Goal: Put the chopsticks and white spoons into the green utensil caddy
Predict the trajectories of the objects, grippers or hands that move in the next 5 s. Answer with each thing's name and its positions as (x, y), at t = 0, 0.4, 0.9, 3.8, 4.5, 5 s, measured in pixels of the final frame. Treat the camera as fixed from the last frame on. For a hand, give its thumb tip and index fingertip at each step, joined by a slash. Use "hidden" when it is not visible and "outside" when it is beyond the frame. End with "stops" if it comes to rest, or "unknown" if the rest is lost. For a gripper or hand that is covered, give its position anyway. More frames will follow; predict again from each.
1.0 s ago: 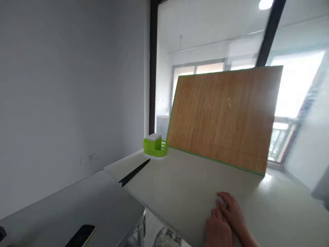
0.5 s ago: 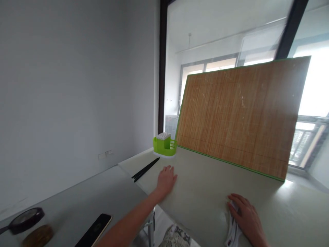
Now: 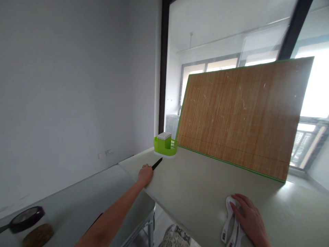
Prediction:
green utensil caddy: (166, 146) (166, 146) (166, 146) (229, 176) stops
pair of black chopsticks: (153, 167) (182, 187) (202, 199) hidden (195, 203) (190, 193)
pair of black chopsticks: (153, 167) (182, 187) (202, 199) hidden (195, 209) (195, 209)
pair of black chopsticks: (153, 167) (182, 187) (202, 199) hidden (198, 214) (198, 214)
left hand: (156, 172)/(153, 170) (176, 195)/(178, 192) (200, 211)/(199, 200) (255, 189)/(251, 188) (196, 200)/(196, 197) unknown
right hand: (233, 205)/(232, 198) (233, 204)/(232, 197) (226, 194)/(221, 190) (261, 206)/(257, 200) (242, 202)/(239, 197) (216, 201)/(212, 200)

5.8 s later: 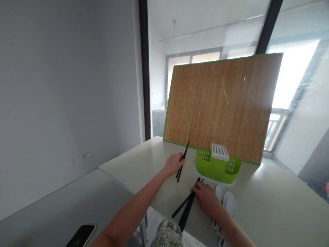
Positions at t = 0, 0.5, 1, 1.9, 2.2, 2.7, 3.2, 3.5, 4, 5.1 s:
pair of black chopsticks: (182, 161) (186, 163) (196, 132) (209, 149) stops
pair of black chopsticks: (187, 200) (187, 200) (187, 200) (187, 200) (187, 200) (187, 200) (187, 195) (187, 194) (173, 184) (188, 167)
left hand: (183, 160)/(183, 161) (187, 164)/(187, 163) (196, 135)/(197, 134) (207, 151)/(207, 150) (208, 149)/(208, 147) (192, 178)/(192, 174) (192, 194)/(188, 189) (187, 194)/(188, 189) (172, 183)/(175, 182) (190, 165)/(192, 166)
right hand: (199, 194)/(193, 193) (199, 194)/(192, 191) (216, 179)/(212, 172) (219, 184)/(216, 176) (218, 183)/(215, 177) (210, 189)/(205, 183) (201, 199)/(192, 194) (195, 203)/(190, 193) (195, 204)/(190, 196) (190, 183)/(188, 175)

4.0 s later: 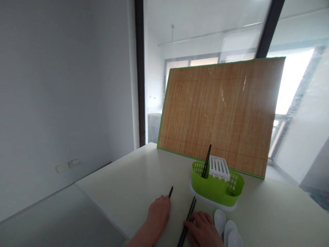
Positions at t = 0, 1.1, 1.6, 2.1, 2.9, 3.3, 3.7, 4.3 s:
pair of black chopsticks: (166, 202) (182, 185) (184, 188) (200, 154) (205, 161) stops
pair of black chopsticks: (187, 222) (187, 222) (187, 222) (187, 222) (187, 222) (187, 222) (187, 222) (182, 216)
left hand: (162, 207)/(167, 205) (183, 187)/(186, 187) (185, 188)/(186, 187) (203, 152)/(201, 152) (207, 162)/(205, 160) (207, 161)/(206, 159) (191, 167)/(191, 162) (170, 225)/(174, 218)
right hand: (190, 235)/(184, 225) (184, 208)/(182, 196) (183, 208)/(183, 211) (190, 204)/(187, 204) (188, 207)/(186, 209) (188, 208)/(185, 210) (193, 203)/(189, 201) (192, 203)/(189, 202)

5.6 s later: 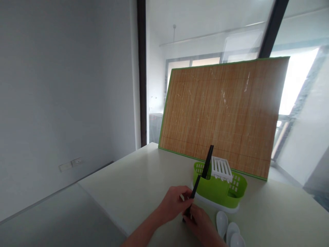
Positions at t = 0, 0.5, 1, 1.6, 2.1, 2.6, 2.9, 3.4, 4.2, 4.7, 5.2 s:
pair of black chopsticks: (192, 198) (199, 144) (203, 157) (205, 162) stops
white spoon: (222, 225) (222, 225) (222, 225) (222, 225) (222, 225) (220, 239) (220, 231) (203, 152) (200, 166) stops
white spoon: (232, 231) (232, 231) (232, 231) (232, 231) (232, 231) (232, 231) (232, 231) (232, 231) (232, 231) (232, 231) (226, 233)
left hand: (191, 201)/(193, 200) (201, 145)/(199, 144) (204, 159)/(202, 158) (205, 161)/(203, 157) (197, 187)/(197, 194) (223, 216)/(220, 213) (219, 213)/(217, 214) (200, 139)/(197, 139) (200, 159)/(197, 160) (215, 197)/(214, 197) (225, 222)/(223, 222)
right hand: (188, 217)/(184, 216) (189, 216)/(183, 213) (188, 217)/(183, 217) (189, 217)/(183, 217) (182, 233)/(178, 234) (218, 223)/(220, 233) (234, 213)/(233, 219) (229, 213)/(228, 219) (227, 214)/(226, 221) (237, 211)/(236, 215) (234, 211)/(233, 216)

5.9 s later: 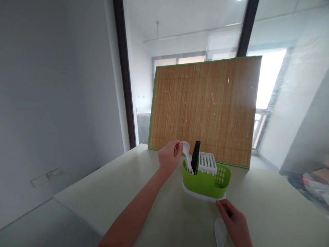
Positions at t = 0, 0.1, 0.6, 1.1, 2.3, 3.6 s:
white spoon: (188, 156) (189, 153) (189, 162) (188, 163) (189, 162) hidden
white spoon: (220, 233) (220, 233) (220, 233) (220, 233) (206, 222) (189, 163)
left hand: (181, 145)/(180, 146) (184, 142)/(182, 142) (188, 155)/(187, 156) (189, 157)/(187, 152) (206, 207)/(204, 207) (188, 159)/(187, 156)

